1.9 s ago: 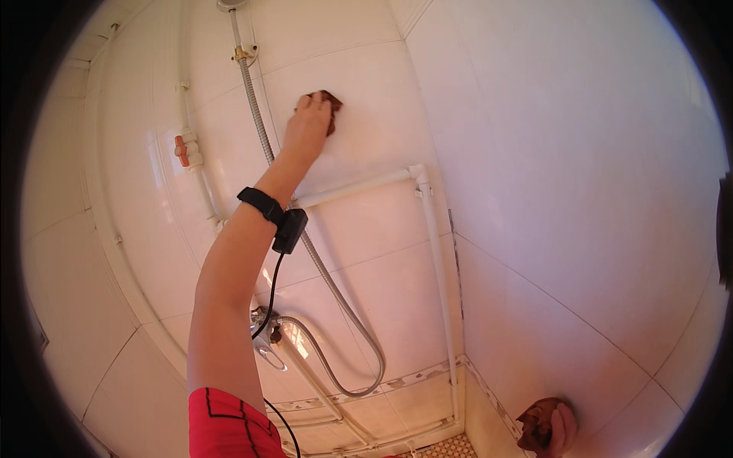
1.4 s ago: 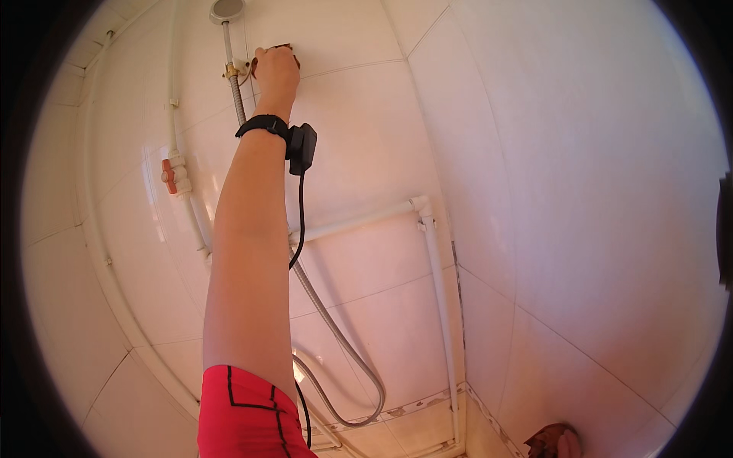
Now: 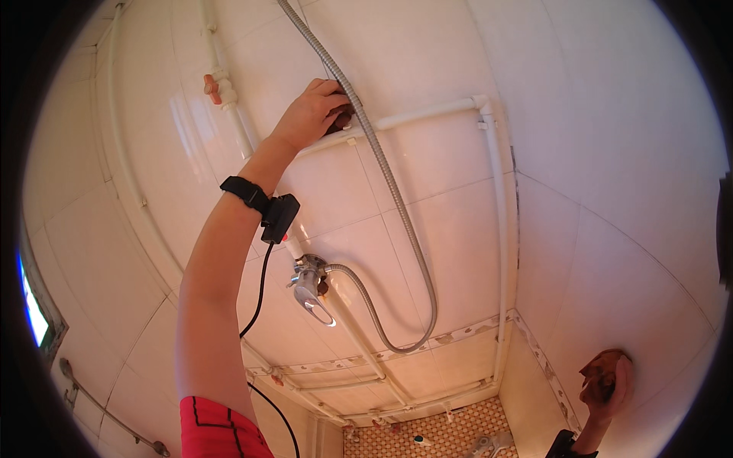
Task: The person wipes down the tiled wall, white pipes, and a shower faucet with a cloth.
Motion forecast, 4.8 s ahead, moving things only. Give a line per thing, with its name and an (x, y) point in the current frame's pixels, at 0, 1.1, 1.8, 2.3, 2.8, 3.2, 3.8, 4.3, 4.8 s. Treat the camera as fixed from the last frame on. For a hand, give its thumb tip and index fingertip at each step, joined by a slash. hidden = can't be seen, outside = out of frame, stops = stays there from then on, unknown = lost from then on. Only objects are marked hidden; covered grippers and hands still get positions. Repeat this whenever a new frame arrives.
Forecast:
brown cloth: (339, 112) (350, 81) (369, 108) (398, 103) (459, 74) (393, 155) (419, 138) (457, 157) (472, 123)
left hand: (337, 112)/(352, 103) (346, 72)/(352, 61) (358, 101)/(364, 101) (392, 95)/(399, 95) (453, 63)/(461, 60) (405, 173)/(409, 157) (437, 138)/(433, 127) (483, 180)/(485, 168) (479, 143)/(483, 128)
right hand: (602, 379)/(623, 364) (597, 379)/(616, 367) (595, 383)/(611, 372) (603, 380)/(613, 371) (584, 383)/(609, 368) (592, 377)/(615, 362) stops

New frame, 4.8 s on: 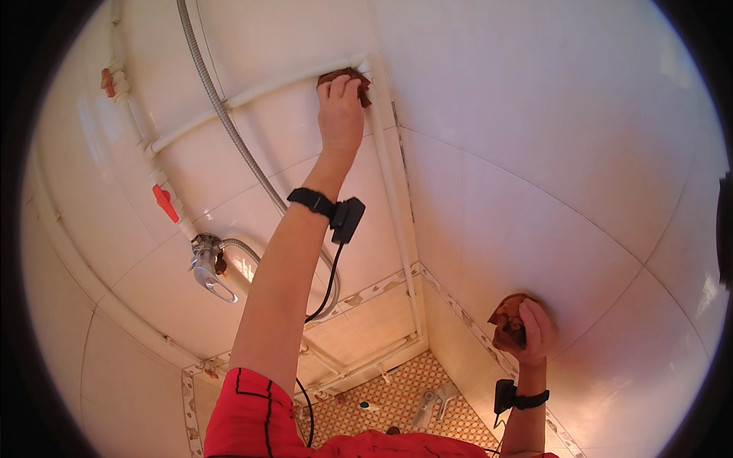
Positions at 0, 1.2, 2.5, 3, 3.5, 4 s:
brown cloth: (348, 84) (380, 69) (381, 131) (359, 69) (384, 122) (374, 94)
left hand: (356, 103)/(359, 88) (390, 90)/(396, 86) (391, 156)/(393, 148) (380, 87)/(377, 80) (385, 132)/(392, 126) (368, 49)/(368, 48)

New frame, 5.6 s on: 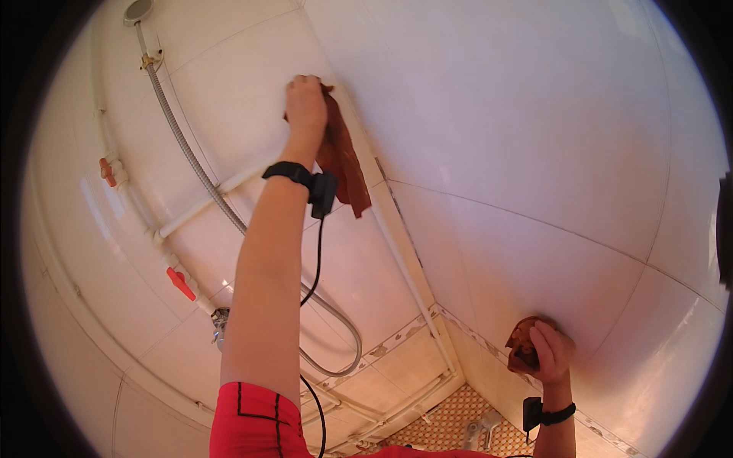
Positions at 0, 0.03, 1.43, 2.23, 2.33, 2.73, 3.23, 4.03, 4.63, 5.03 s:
brown cloth: (337, 149) (348, 156) (427, 354) (331, 82) (343, 95) (404, 211) (386, 135) (369, 83) (432, 199) outside
brown cloth: (527, 345) (528, 344) (455, 378) (568, 351) (569, 350) (570, 343) (575, 411) outside (550, 454) outside
left hand: (314, 89)/(315, 85) (320, 92)/(320, 87) (424, 345)/(430, 338) (349, 108)/(346, 103) (362, 124)/(358, 118) (407, 230)/(405, 224) (397, 149)/(388, 134) (377, 86)/(365, 78) (444, 201)/(433, 181) outside
right hand: (511, 354)/(534, 331) (512, 354)/(535, 331) (451, 367)/(448, 361) (569, 347)/(588, 336) (573, 344)/(586, 335) (572, 337)/(589, 323) (581, 401)/(592, 387) (575, 453)/(591, 443) (556, 450)/(570, 441) outside

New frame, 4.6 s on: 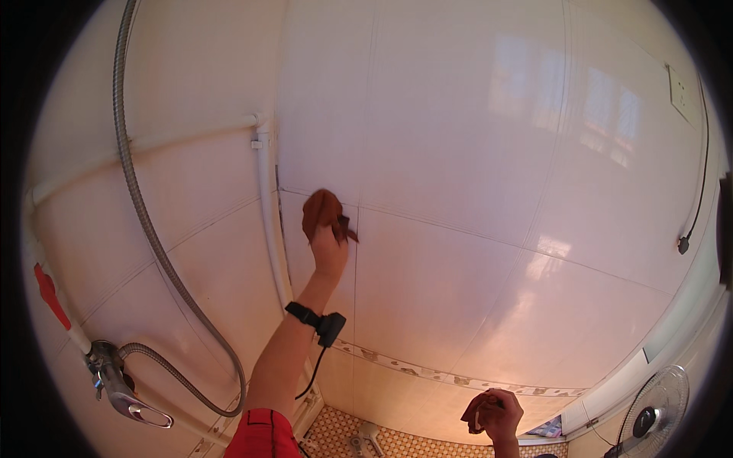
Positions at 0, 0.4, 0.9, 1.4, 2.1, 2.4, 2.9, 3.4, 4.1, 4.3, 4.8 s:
brown cloth: (325, 214) outside (591, 203) (407, 3) (636, 166) (562, 47) outside (648, 179) (660, 224) (590, 323) (661, 208)
brown cloth: (482, 411) (517, 417) (494, 409) (537, 447) (560, 423) (561, 412) (579, 408) (559, 412) (574, 423) (568, 424) (577, 432)
left hand: (334, 218)/(331, 198) (366, 8)/outside (574, 219)/(582, 208) (439, 7)/(430, 2) (620, 183)/(631, 178) (553, 69)/(562, 45) outside (640, 184)/(651, 172) (648, 244)/(658, 237) (577, 330)/(585, 324) (653, 215)/(664, 209)
right hand: (484, 407)/(492, 395) (518, 412)/(529, 403) (493, 406)/(509, 392) (534, 445)/(552, 434) (557, 423)/(572, 410) (557, 412)/(571, 399) (581, 406)/(590, 395) (554, 410)/(569, 396) (572, 422)/(585, 410) (564, 425)/(579, 409) (575, 430)/(588, 418)

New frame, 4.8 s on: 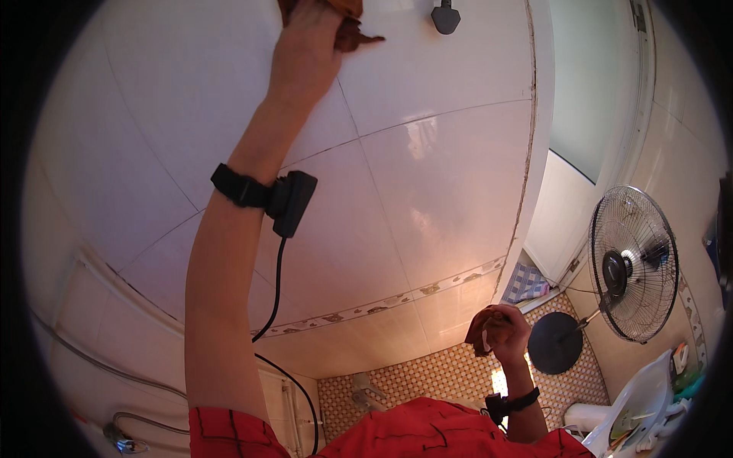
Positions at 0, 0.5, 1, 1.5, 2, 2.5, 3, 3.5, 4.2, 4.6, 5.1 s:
brown cloth: (338, 17) (226, 51) (408, 71) (345, 262) (386, 84) (481, 85) (512, 149) outside outside outside outside
brown cloth: (487, 330) (483, 322) (480, 319) (500, 325) (512, 335) (513, 343) (529, 354) (535, 345) (537, 340) (544, 349) (549, 339)
left hand: (336, 36)/(342, 13) (229, 86)/(222, 56) (390, 116)/(396, 79) (339, 271)/(343, 254) (387, 101)/(389, 65) (482, 100)/(495, 82) (511, 153)/(523, 139) outside outside outside outside
right hand: (485, 327)/(494, 309) (482, 319)/(489, 301) (477, 320)/(485, 298) (494, 323)/(505, 306) (506, 331)/(519, 315) (505, 342)/(521, 323) (523, 350)/(539, 337) (529, 340)/(546, 329) (533, 335)/(550, 325) (540, 344)/(556, 335) (546, 336)/(560, 326)

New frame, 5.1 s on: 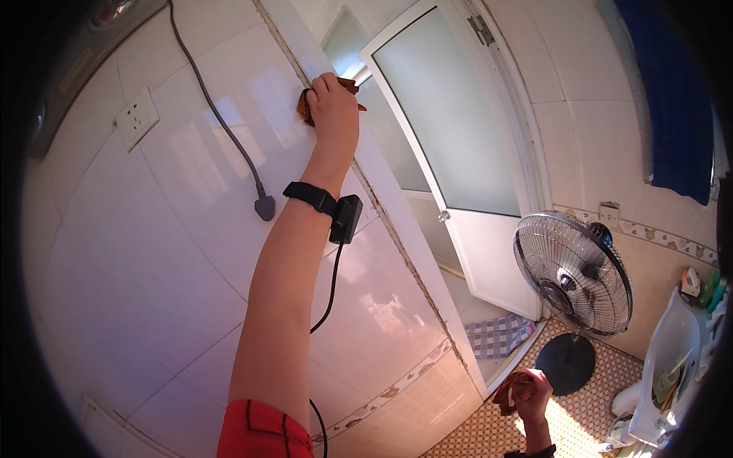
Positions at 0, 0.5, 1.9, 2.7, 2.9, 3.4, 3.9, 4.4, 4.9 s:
brown cloth: (330, 97) (315, 87) (362, 189) (84, 216) (138, 168) (150, 156) (63, 261) (159, 293) outside
brown cloth: (514, 392) (520, 393) (486, 394) (459, 403) (456, 401) (458, 402) (465, 390) (394, 419) outside
left hand: (335, 98)/(330, 90) (326, 90)/(321, 83) (355, 198)/(356, 183) (89, 217)/(86, 209) (139, 178)/(136, 169) (151, 163)/(145, 147) (68, 255)/(63, 261) (170, 300)/(157, 283) outside
right hand: (511, 390)/(522, 375) (517, 389)/(529, 377) (485, 390)/(491, 374) (458, 397)/(458, 385) (455, 398)/(456, 386) (460, 396)/(458, 385) (466, 384)/(460, 377) (393, 416)/(385, 405) outside

